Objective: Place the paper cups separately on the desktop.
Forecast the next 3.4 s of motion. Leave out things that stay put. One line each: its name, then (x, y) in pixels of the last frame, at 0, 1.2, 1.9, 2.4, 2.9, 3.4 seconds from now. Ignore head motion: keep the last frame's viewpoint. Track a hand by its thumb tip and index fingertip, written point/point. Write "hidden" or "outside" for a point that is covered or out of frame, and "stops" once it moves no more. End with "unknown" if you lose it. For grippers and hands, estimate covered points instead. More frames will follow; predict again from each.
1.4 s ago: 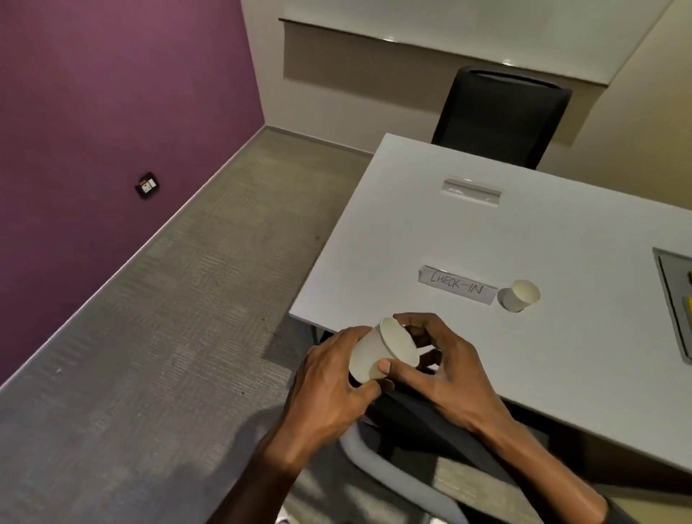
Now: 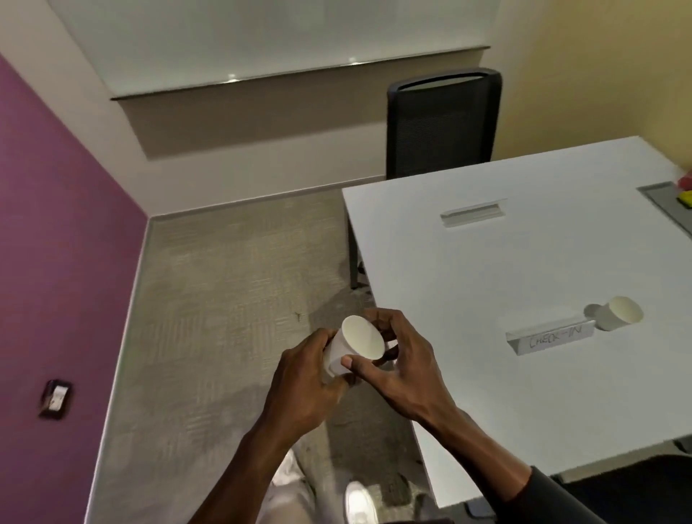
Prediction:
white paper cup: (354, 345) (411, 180) (499, 172) (524, 182) (521, 188) (519, 186)
left hand: (361, 376)/(344, 340) (382, 218)/(388, 202) (399, 213)/(427, 186) (398, 214)/(427, 186) stops
right hand: (347, 359)/(370, 316) (399, 179)/(431, 175) (487, 171)/(518, 171) (510, 180)/(542, 183) (507, 188)/(535, 190) (502, 185)/(542, 190)

